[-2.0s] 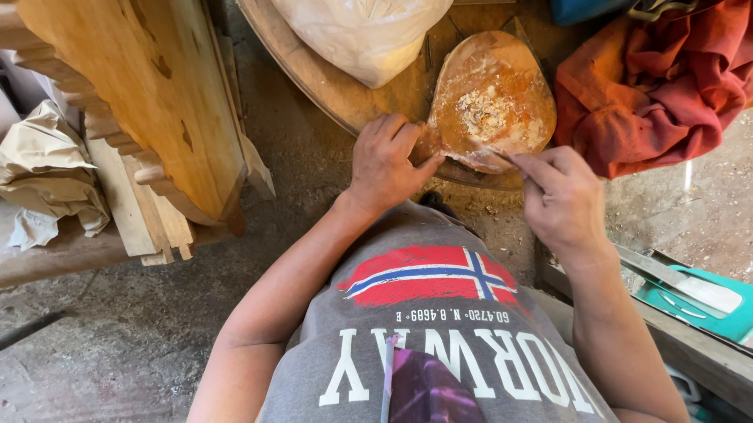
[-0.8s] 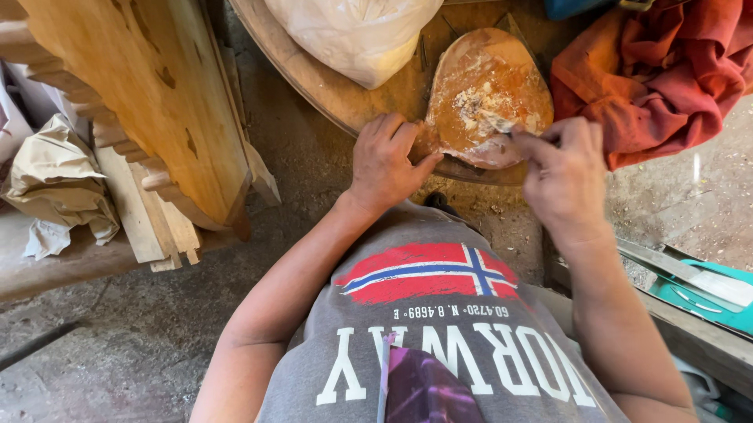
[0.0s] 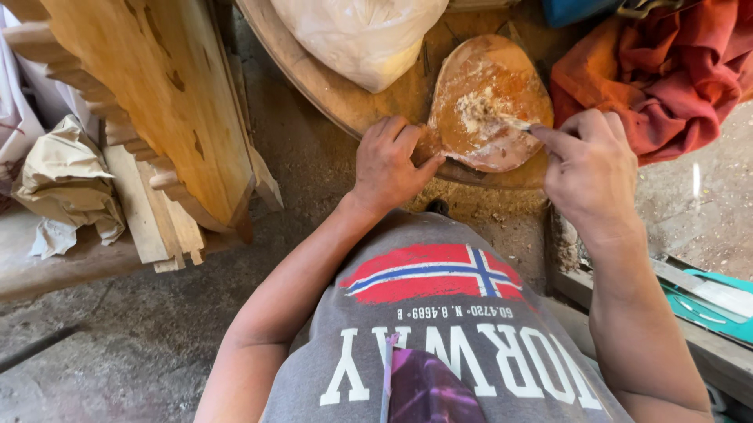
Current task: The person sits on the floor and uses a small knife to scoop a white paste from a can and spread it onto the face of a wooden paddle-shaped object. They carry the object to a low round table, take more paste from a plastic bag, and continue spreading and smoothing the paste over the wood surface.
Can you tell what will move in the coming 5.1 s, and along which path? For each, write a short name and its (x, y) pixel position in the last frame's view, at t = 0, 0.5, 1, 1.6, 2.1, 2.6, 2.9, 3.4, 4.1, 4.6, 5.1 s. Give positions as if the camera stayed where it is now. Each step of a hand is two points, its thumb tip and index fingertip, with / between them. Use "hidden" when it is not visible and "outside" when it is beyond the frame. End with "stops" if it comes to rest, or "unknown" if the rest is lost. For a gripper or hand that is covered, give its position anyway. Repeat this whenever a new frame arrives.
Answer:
small knife: (521, 125) (508, 128) (509, 127) (522, 133) (510, 127) (513, 98) (507, 109) (512, 139) (505, 136) (500, 141) (509, 133)
right hand: (550, 148)/(532, 133) (533, 149)/(517, 137) (538, 145)/(521, 136) (543, 139)/(531, 132) (538, 141)/(524, 130) (549, 108)/(529, 101) (547, 116)/(523, 109) (536, 160)/(524, 148) (522, 156)/(509, 143) (525, 170)/(514, 152) (526, 153)/(516, 141)

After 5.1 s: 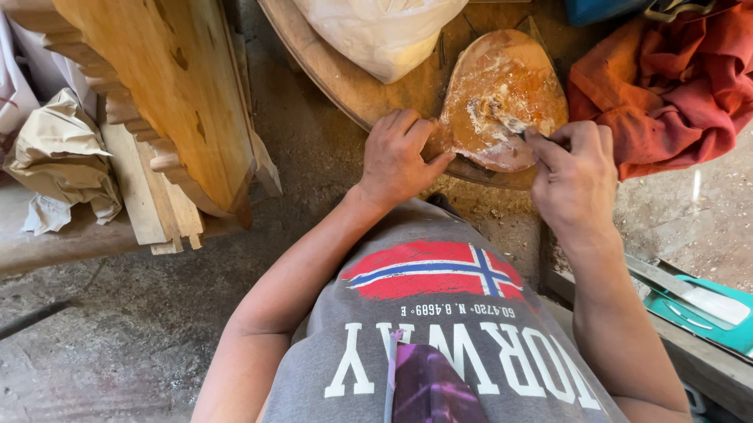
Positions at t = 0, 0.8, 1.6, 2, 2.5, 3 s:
small knife: (521, 128) (510, 141) (524, 132) (542, 127) (516, 158) (520, 139)
right hand: (537, 150)/(528, 137) (521, 157)/(520, 145) (541, 149)/(532, 134) (561, 156)/(551, 142) (547, 169)/(537, 156) (546, 159)/(532, 145)

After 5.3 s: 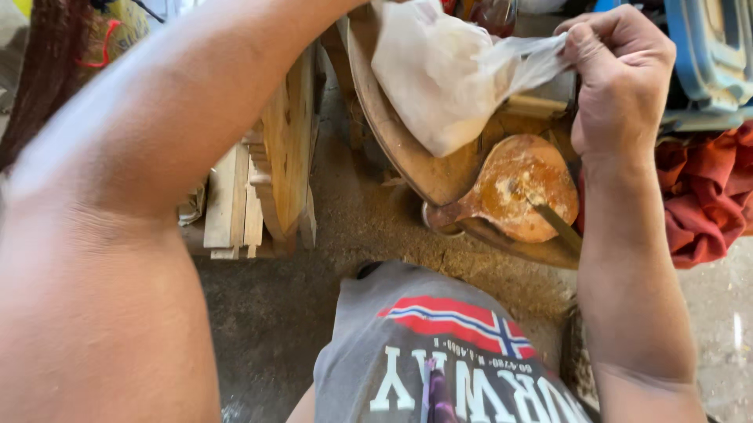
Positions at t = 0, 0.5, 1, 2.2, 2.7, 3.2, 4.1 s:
small knife: (555, 221) (555, 221) (555, 221) (555, 221) (555, 221) (556, 221) (597, 242)
white plastic bag: (438, 80) (471, 102) (468, 124) (436, 116) (452, 113) (459, 125) (459, 125)
right hand: (567, 28)/(566, 40) outside outside (462, 79)/(462, 60) (532, 107)/(534, 102) (571, 231)/(584, 220) (584, 243)/(579, 231)

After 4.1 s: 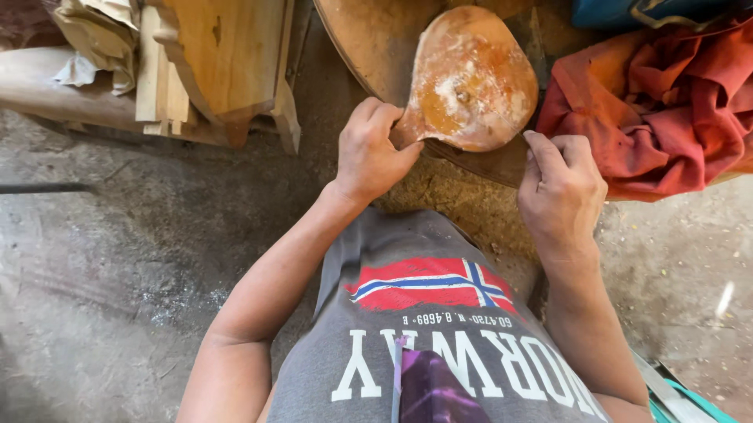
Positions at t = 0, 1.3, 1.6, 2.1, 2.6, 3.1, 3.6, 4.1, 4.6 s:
small knife: (526, 136) (498, 115) (480, 119) (491, 119) (488, 117) (478, 122) (498, 130) (491, 112) (490, 118)
left hand: (416, 141)/(401, 121) (430, 136)/(413, 111) stops
right hand: (533, 150)/(529, 134) (527, 154)/(511, 126) (512, 156)/(497, 127) (522, 157)/(507, 129) (520, 157)/(508, 127) (502, 153)/(495, 127) (512, 161)/(514, 136) (516, 143)/(500, 118) (531, 150)/(514, 126)

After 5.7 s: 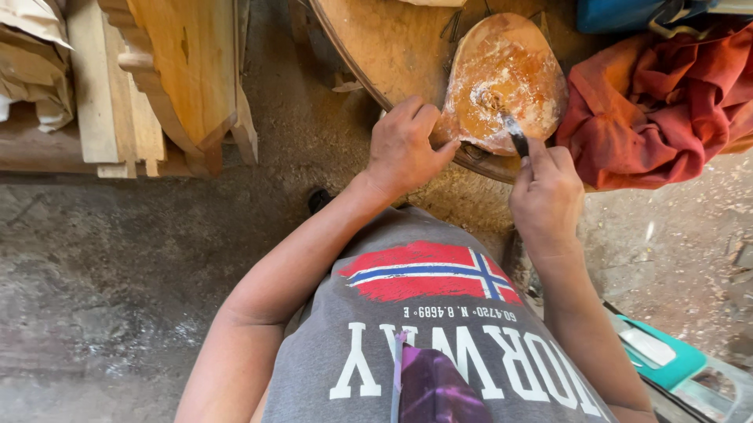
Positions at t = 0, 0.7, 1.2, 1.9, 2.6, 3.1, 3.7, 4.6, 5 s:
small knife: (516, 136) (510, 117) (509, 130) (509, 132) (511, 123) (513, 128) (511, 125) (509, 127) (553, 114)
right hand: (534, 157)/(529, 139) (540, 142)/(527, 123) (534, 156)/(521, 133) (529, 152)/(521, 132) (536, 147)/(525, 132) (538, 155)/(527, 135) (527, 153)/(522, 135) (537, 151)/(525, 130) (566, 130)/(551, 115)

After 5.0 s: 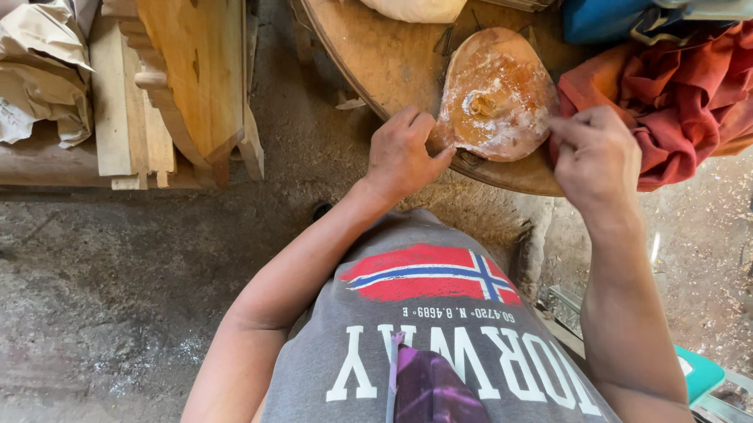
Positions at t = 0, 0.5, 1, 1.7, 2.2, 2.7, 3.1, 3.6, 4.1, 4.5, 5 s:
small knife: (546, 121) (512, 111) (517, 134) (510, 133) (519, 138) (513, 136) (510, 156) (516, 136) (494, 131) (498, 132) (507, 140)
right hand: (559, 136)/(543, 122) (535, 130)/(519, 114) (549, 156)/(533, 142) (534, 159)/(522, 140) (544, 166)/(531, 147) (529, 160)/(521, 145) (536, 163)/(526, 152) (537, 159)/(523, 142) (517, 158)/(506, 137) (523, 155)/(512, 139) (533, 160)/(520, 148)

